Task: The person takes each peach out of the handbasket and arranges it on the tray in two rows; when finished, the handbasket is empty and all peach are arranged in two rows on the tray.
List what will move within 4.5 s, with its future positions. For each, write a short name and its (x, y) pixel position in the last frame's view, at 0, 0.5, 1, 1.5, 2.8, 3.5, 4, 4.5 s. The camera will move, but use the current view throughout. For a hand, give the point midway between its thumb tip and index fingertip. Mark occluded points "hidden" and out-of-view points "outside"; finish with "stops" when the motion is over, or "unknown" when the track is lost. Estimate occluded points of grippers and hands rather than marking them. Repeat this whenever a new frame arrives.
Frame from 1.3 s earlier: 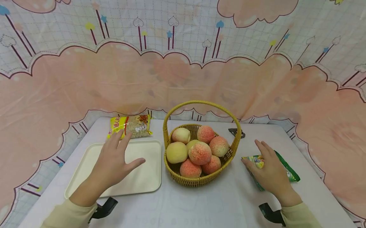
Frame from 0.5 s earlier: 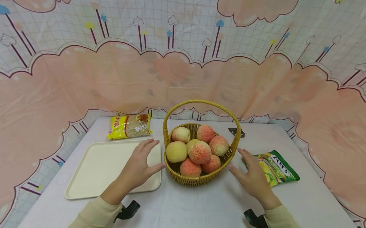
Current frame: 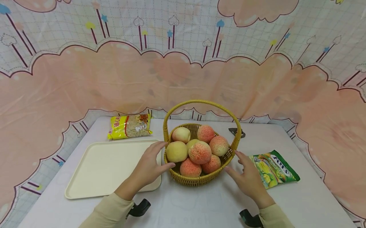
yellow peach with a red blush: (177, 152) (177, 152) (177, 152) (178, 152) (168, 151) (169, 158) (168, 157) (150, 152)
left hand: (167, 153) (172, 153) (174, 152) (174, 151) (162, 152) (163, 156) (161, 155) (143, 152)

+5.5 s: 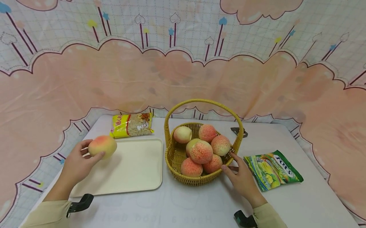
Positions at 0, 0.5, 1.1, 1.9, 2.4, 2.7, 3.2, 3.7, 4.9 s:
yellow peach with a red blush: (103, 147) (97, 147) stops
left hand: (96, 146) (89, 145) (87, 146) (87, 144) (87, 143) (89, 139) (109, 135) (133, 141) (190, 149)

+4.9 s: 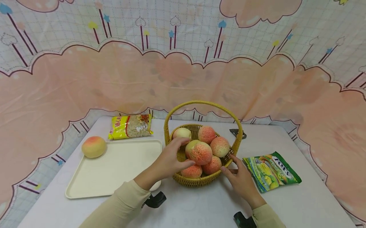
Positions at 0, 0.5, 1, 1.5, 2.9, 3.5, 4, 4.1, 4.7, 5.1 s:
speckled pink-red peach: (201, 153) (201, 153) (201, 153) (201, 153) (200, 153) (194, 152) (188, 153) (187, 153) (185, 156) (182, 156)
left hand: (189, 151) (199, 150) (200, 149) (203, 150) (202, 149) (192, 149) (186, 152) (185, 152) (183, 154) (180, 155)

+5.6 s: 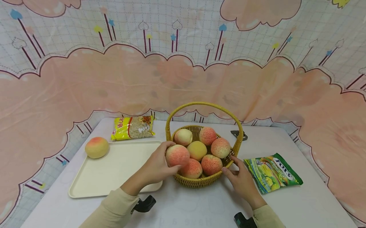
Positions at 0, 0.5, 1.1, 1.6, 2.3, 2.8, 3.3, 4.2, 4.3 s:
speckled pink-red peach: (177, 156) (164, 155) (146, 151) (131, 148) (124, 147) (120, 146) stops
left hand: (174, 155) (161, 154) (143, 149) (128, 146) (120, 146) (116, 144) stops

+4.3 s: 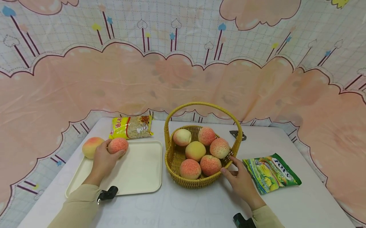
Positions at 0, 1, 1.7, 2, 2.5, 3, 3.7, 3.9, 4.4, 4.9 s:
left hand: (114, 145) (113, 143) (111, 143) (110, 143) (110, 142) (111, 141) (132, 141) (143, 144) (163, 149) (187, 148)

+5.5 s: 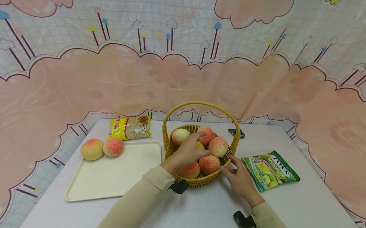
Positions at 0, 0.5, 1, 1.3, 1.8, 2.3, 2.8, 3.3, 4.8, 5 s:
speckled cream and pink peach: (218, 147) (218, 147) (219, 147) (219, 147) (219, 147) (212, 146) (205, 149) (196, 154) (186, 155) (182, 155)
left hand: (205, 142) (211, 142) (216, 144) (216, 144) (215, 143) (209, 142) (200, 146) (192, 153) (184, 153) (179, 154)

